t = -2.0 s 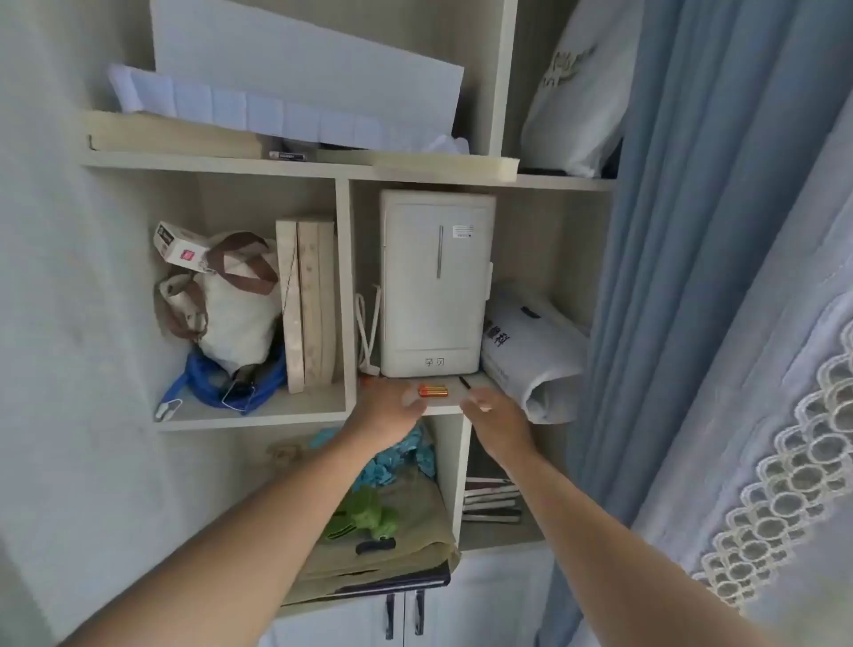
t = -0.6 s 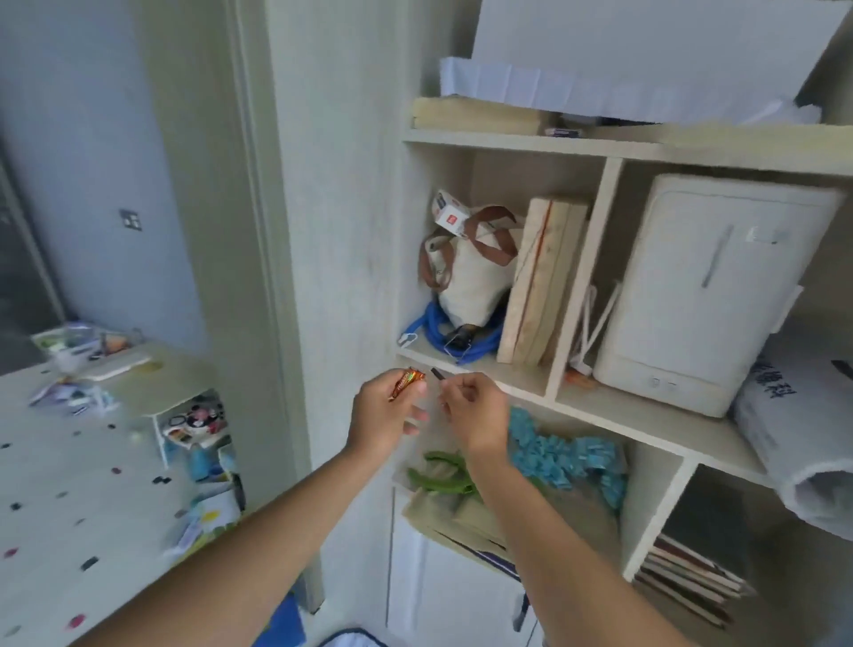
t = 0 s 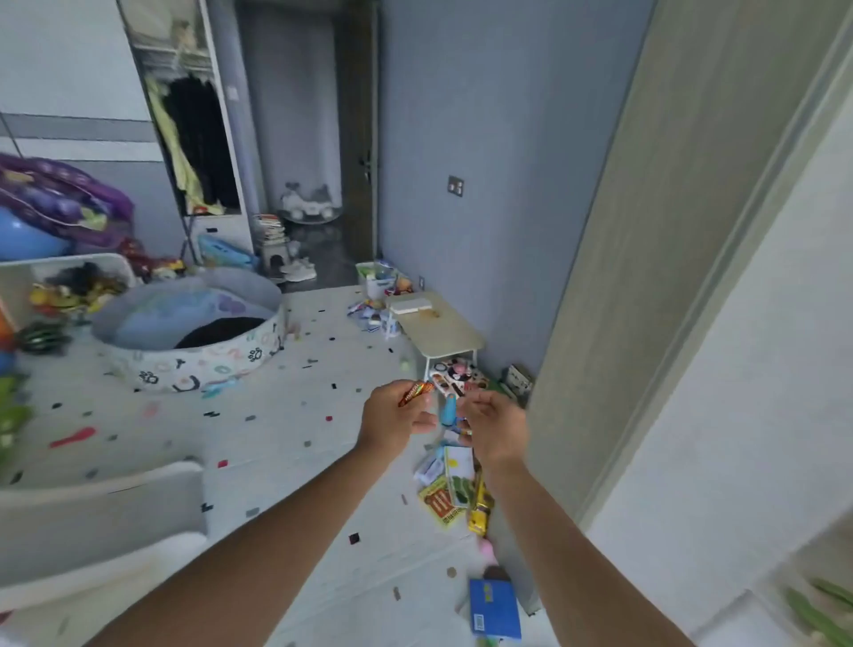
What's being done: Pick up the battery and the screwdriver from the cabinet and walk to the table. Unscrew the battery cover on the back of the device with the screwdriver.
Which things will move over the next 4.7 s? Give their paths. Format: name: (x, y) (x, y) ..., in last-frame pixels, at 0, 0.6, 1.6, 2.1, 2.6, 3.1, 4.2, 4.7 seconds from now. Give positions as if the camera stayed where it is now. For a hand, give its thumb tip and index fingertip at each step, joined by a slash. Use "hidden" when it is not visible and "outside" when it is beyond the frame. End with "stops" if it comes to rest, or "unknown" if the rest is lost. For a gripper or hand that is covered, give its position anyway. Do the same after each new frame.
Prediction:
orange and gold battery: (416, 390) (369, 310) (371, 247) (384, 252) (396, 277) (403, 300) stops
orange and gold battery: (414, 395) (372, 313) (373, 249) (385, 254) (397, 280) (402, 301) stops
small black screwdriver: (582, 375) (392, 307) (383, 244) (391, 252) (404, 276) (412, 289) (418, 292) (420, 294)
left hand: (425, 399)/(428, 400) (375, 315)/(377, 317) (374, 250)/(374, 253) (386, 255)/(387, 257) (398, 279)/(397, 282) (402, 302)/(403, 302) stops
right hand: (465, 407)/(461, 405) (394, 315)/(393, 312) (383, 248)/(383, 246) (392, 255)/(392, 253) (403, 279)/(404, 278) (411, 292)/(412, 290) (419, 294)/(419, 293) (420, 295)/(420, 295)

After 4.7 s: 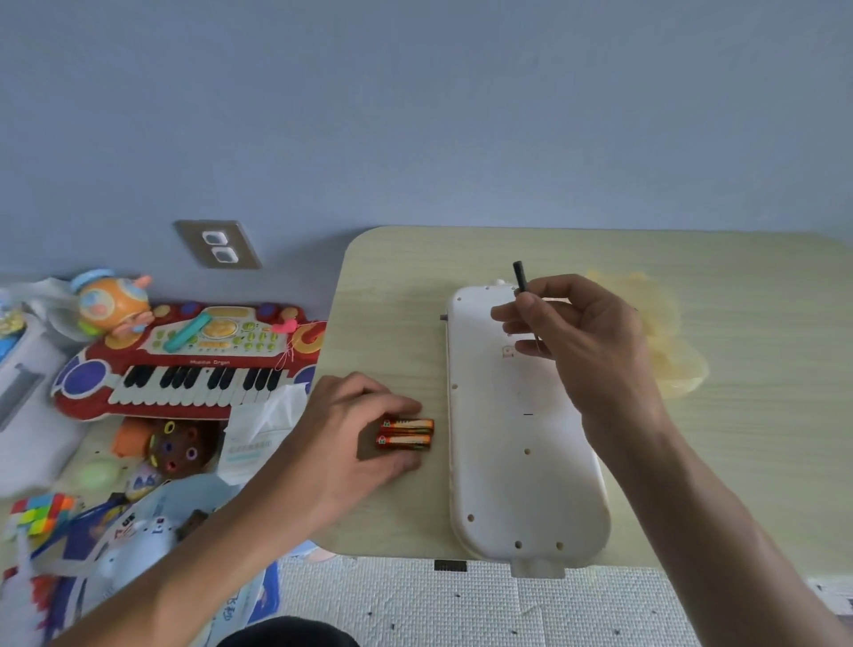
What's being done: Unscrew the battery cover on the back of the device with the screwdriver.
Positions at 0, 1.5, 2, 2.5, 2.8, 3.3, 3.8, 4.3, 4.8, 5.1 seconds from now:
small black screwdriver: (525, 293) (522, 323) (518, 328) (523, 326) (521, 326) (522, 326) (523, 319) (548, 314) (545, 324) (541, 324)
left hand: (421, 462)/(424, 407) (528, 286)/(533, 279) (535, 290)/(530, 284) (544, 286)/(542, 282) (550, 301)/(537, 291) (533, 296)/(541, 279) (551, 298)/(532, 286) (534, 382)/(511, 347) (540, 365)/(512, 349) (530, 372)/(508, 341)
right hand: (527, 298)/(521, 299) (529, 307)/(512, 305) (518, 309)/(509, 309) (519, 308)/(517, 315) (512, 311)/(517, 331) (516, 315)/(504, 322) (514, 316)/(512, 320) (538, 310)/(534, 318) (533, 320)/(527, 328) (533, 321)/(525, 331)

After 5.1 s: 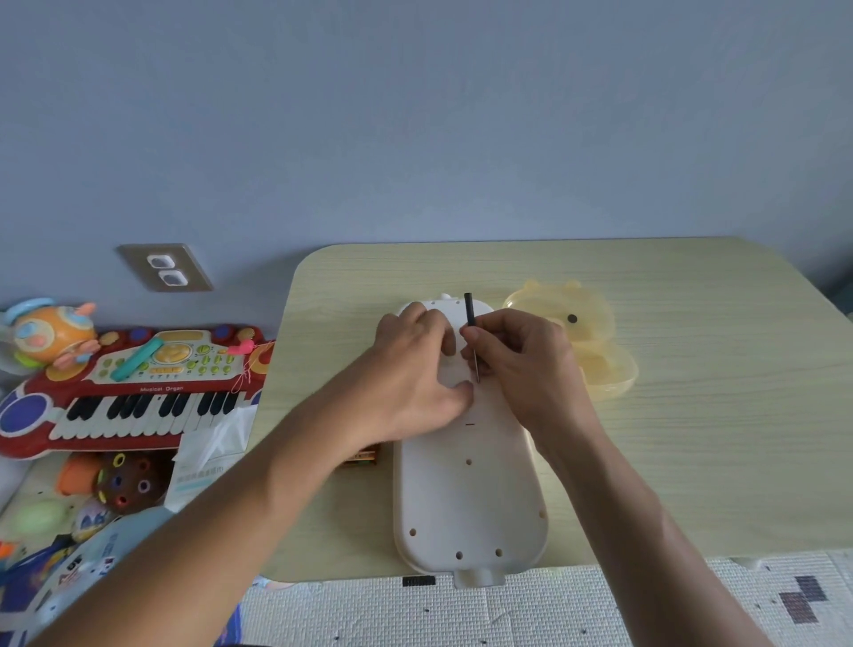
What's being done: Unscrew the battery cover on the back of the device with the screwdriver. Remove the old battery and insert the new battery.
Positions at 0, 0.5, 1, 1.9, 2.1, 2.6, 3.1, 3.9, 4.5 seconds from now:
small black screwdriver: (472, 335) (491, 319) (683, 379) (666, 390) stops
white battery cover: (460, 387) (435, 377) (355, 374) hidden hidden hidden hidden hidden (354, 384)
red battery: hidden (445, 410) (445, 410) (445, 410) (445, 410) (448, 409) (451, 410) (519, 356) (545, 375)
red battery: hidden (464, 400) (464, 400) (464, 400) (464, 400) (465, 398) (471, 413) (571, 328) (555, 376)
left hand: (470, 381)/(450, 352) (445, 351)/(427, 328) (368, 363)/(354, 346) (444, 375)/(447, 367) (445, 376)/(446, 366) (443, 384)/(448, 367) (455, 389)/(453, 371) (512, 338)/(507, 322) (552, 357)/(548, 343)
right hand: (472, 331)/(465, 342) (491, 315)/(482, 321) (672, 371)/(670, 365) (460, 426)/(455, 375) (465, 415)/(456, 388) (472, 396)/(444, 383) (483, 424)/(453, 420) (574, 320)/(575, 303) (551, 370)/(557, 356)

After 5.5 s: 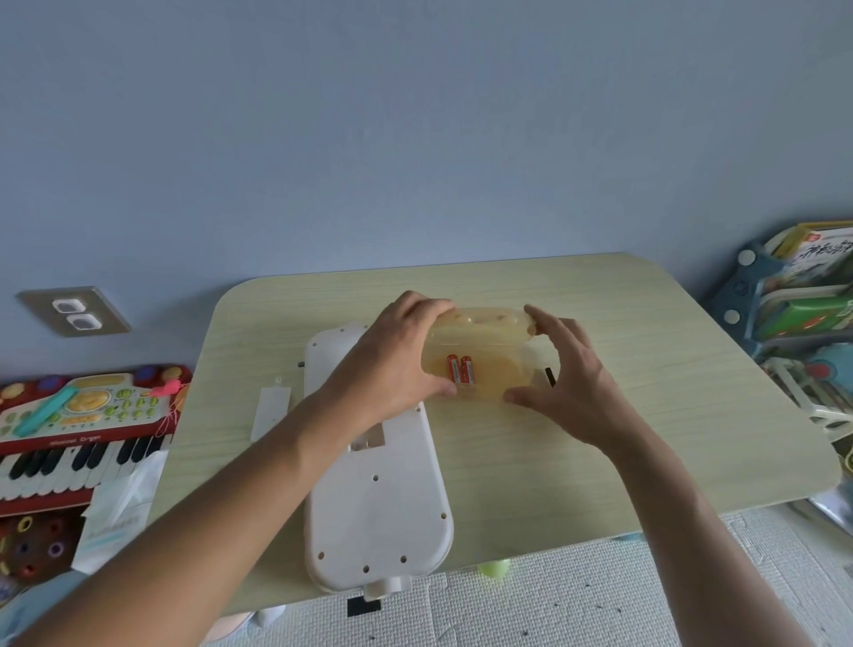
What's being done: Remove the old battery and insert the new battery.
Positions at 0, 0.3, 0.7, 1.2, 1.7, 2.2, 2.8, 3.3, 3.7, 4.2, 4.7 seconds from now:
orange and gold battery: hidden hidden hidden (261, 470) (239, 472) (243, 436) (337, 428) (342, 430) (333, 435) (331, 436) (318, 447)
orange and gold battery: (277, 481) (277, 481) (277, 481) (277, 481) (266, 481) (300, 404) (358, 407) (349, 431) (339, 433) (324, 444) (324, 444)
yellow bear-face plastic case: (482, 355) (481, 361) (486, 361) (450, 370) stops
left hand: (460, 393)/(453, 303) (470, 390)/(464, 349) (467, 371)/(461, 348) (311, 371)/(308, 343) (245, 459)/(256, 448) (261, 405)/(267, 391) (355, 397)/(346, 393) (354, 416)/(356, 393) (349, 430)/(353, 395) (349, 433)/(354, 400) (285, 398)/(291, 359)
right hand: (506, 398)/(530, 307) (503, 388)/(519, 335) (509, 359)/(521, 340) (401, 379)/(408, 344) (241, 497)/(240, 475) (299, 398)/(297, 393) (376, 413)/(368, 402) (374, 446)/(365, 423) (377, 436)/(374, 412) (372, 429)/(382, 356) (360, 467)/(386, 357)

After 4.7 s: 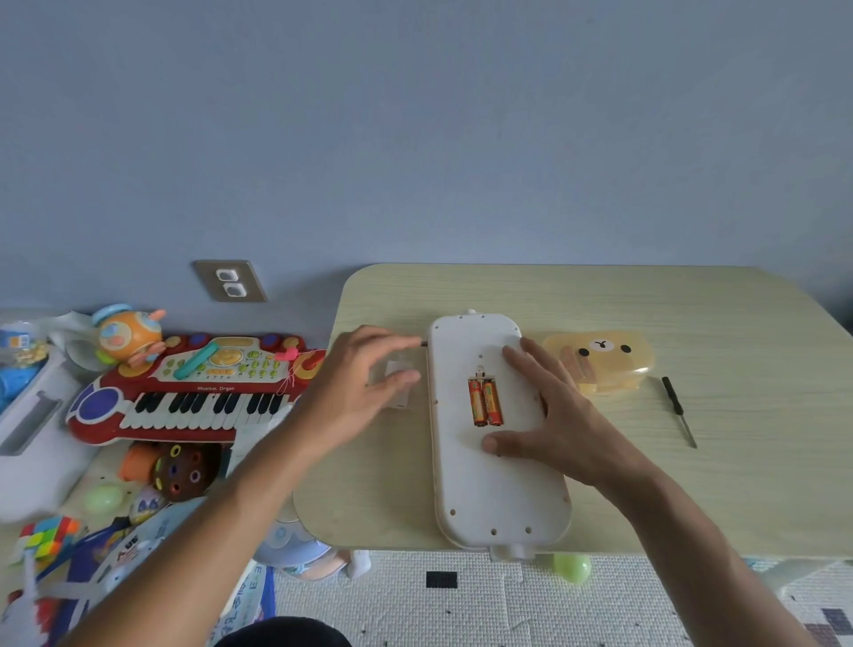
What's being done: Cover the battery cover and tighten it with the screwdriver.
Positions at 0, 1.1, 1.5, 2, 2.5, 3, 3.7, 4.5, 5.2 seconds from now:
small black screwdriver: (678, 410) (678, 410) (678, 410) (678, 410) (678, 410) (681, 410) (674, 336) (487, 334) (485, 346)
white battery cover: (397, 383) (486, 390) (488, 395) stops
left hand: (419, 371)/(421, 337) (486, 395)/(498, 352) (493, 405)/(500, 357) (495, 411)/(491, 364) (486, 411)/(479, 375) (507, 446)/(470, 338) (509, 447)/(466, 339) (505, 441)/(463, 335) (498, 320)/(498, 318)
right hand: (481, 443)/(505, 347) (483, 450)/(507, 347) (484, 451)/(506, 348) (482, 452)/(506, 348) (483, 449)/(508, 346) (674, 380)/(683, 377) (677, 320)/(675, 317) (497, 326)/(492, 317) (478, 336)/(471, 333)

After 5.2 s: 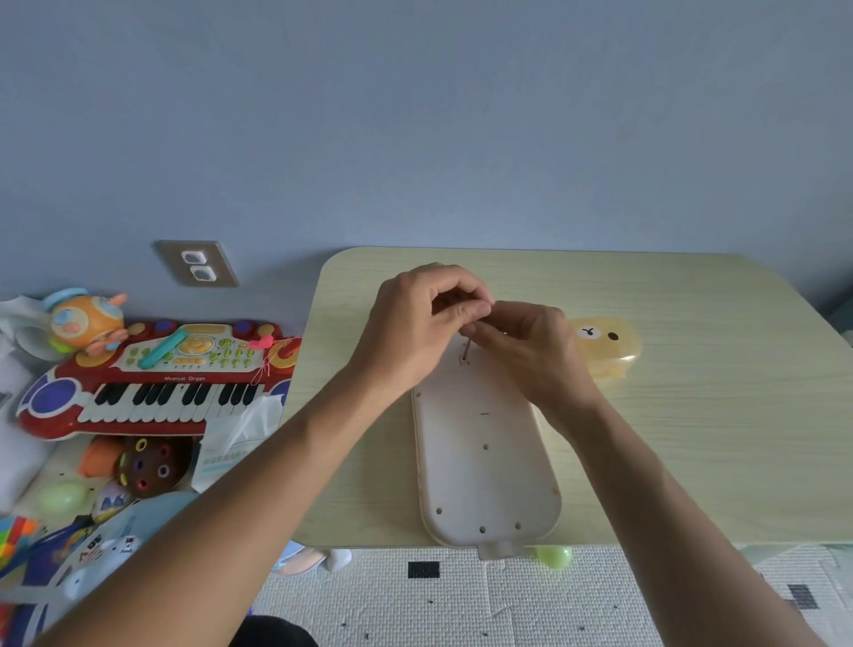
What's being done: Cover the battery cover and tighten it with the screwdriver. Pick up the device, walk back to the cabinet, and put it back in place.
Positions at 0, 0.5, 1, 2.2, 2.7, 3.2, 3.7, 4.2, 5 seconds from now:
small black screwdriver: (471, 334) (469, 337) (469, 340) (638, 308) (639, 362) (724, 292) hidden hidden hidden
yellow bear-face plastic case: (596, 347) (596, 347) (596, 347) (596, 347) (594, 348) (674, 252) hidden hidden hidden
left hand: (484, 305)/(485, 304) (492, 312)/(490, 306) (485, 304)/(490, 292) (569, 329)/(538, 280) (575, 392)/(545, 336) (628, 289)/(609, 240) unknown
right hand: (464, 323)/(456, 319) (463, 327)/(473, 338) (458, 322)/(455, 315) (622, 299)/(632, 276) (616, 356)/(626, 328) (683, 295)/(691, 247) unknown

